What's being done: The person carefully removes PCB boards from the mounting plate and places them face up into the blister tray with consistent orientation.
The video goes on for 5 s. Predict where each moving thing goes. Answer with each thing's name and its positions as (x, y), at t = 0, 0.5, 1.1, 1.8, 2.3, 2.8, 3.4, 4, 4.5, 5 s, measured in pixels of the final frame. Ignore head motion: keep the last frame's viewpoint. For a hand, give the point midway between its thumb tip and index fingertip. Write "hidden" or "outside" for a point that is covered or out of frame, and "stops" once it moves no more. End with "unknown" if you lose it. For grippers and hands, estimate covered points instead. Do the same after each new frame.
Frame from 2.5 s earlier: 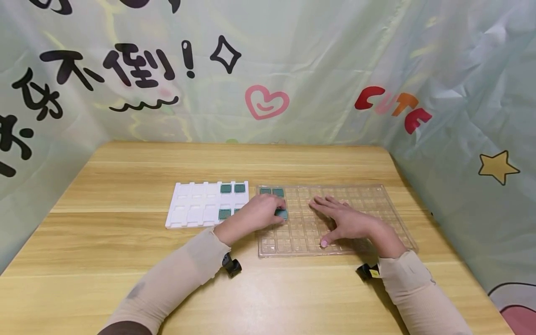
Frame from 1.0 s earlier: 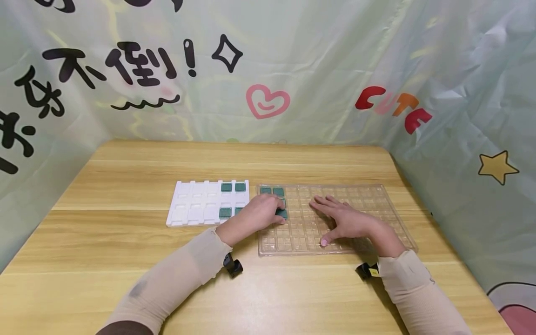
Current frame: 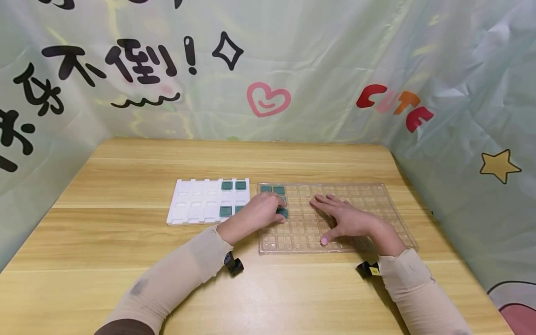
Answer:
left hand: (291, 215) (291, 215) (289, 214) (282, 211) (268, 203) (258, 193) (243, 187) (235, 186) stops

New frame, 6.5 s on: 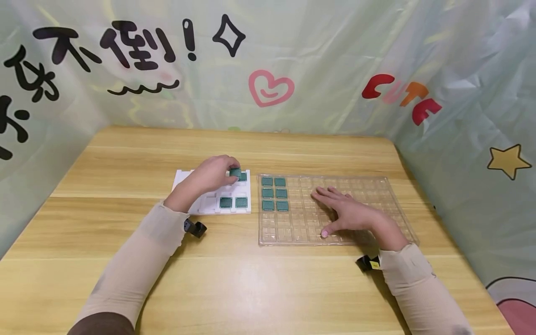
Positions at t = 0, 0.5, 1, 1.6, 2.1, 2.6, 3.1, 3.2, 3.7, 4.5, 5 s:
small green square PCB: (235, 172) (241, 176) (250, 182) (258, 191) (265, 197) (270, 197) (274, 199) (274, 199) (272, 208) (271, 218) (271, 219)
left hand: (243, 175) (249, 178) (259, 185) (266, 194) (273, 199) (279, 200) (282, 203) (282, 203) (280, 212) (278, 223) (278, 223)

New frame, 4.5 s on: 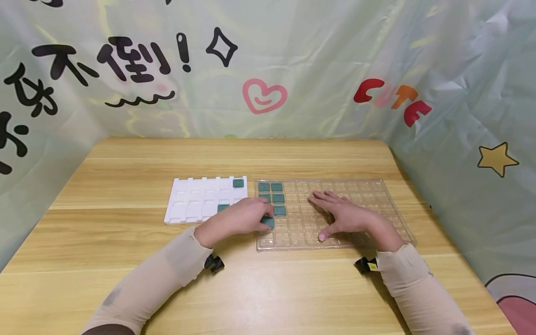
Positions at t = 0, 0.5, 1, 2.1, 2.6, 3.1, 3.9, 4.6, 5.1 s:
left hand: (275, 227) (275, 228) (274, 228) (272, 229) (274, 227) (270, 215) (246, 208) (234, 210) (231, 212)

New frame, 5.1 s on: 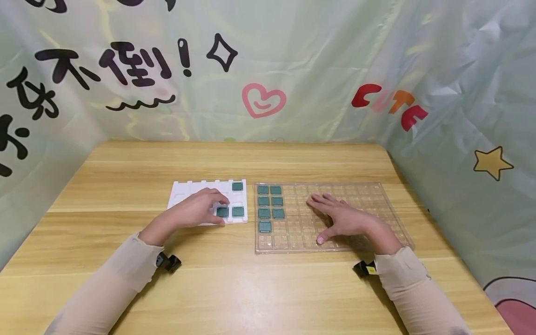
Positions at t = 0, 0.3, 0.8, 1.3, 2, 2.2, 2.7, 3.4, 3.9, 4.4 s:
small green square PCB: (222, 212) (222, 212) (222, 212) (222, 212) (222, 212) (222, 212) (223, 211) (223, 210) (226, 206) (236, 201)
left hand: (230, 215) (230, 215) (229, 216) (229, 215) (229, 215) (229, 215) (229, 214) (229, 213) (233, 209) (243, 205)

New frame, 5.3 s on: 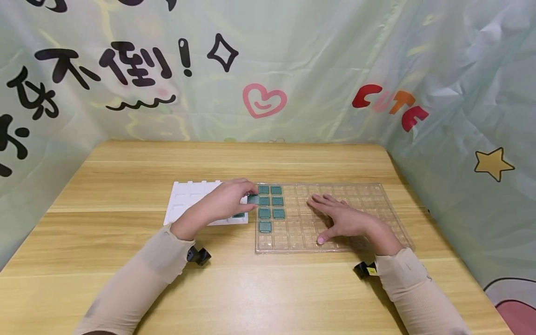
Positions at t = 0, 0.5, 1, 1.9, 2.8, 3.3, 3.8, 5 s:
small green square PCB: (253, 200) (265, 203) (275, 211) (281, 220) (279, 223) stops
left hand: (261, 203) (273, 206) (283, 214) (289, 224) (287, 227) stops

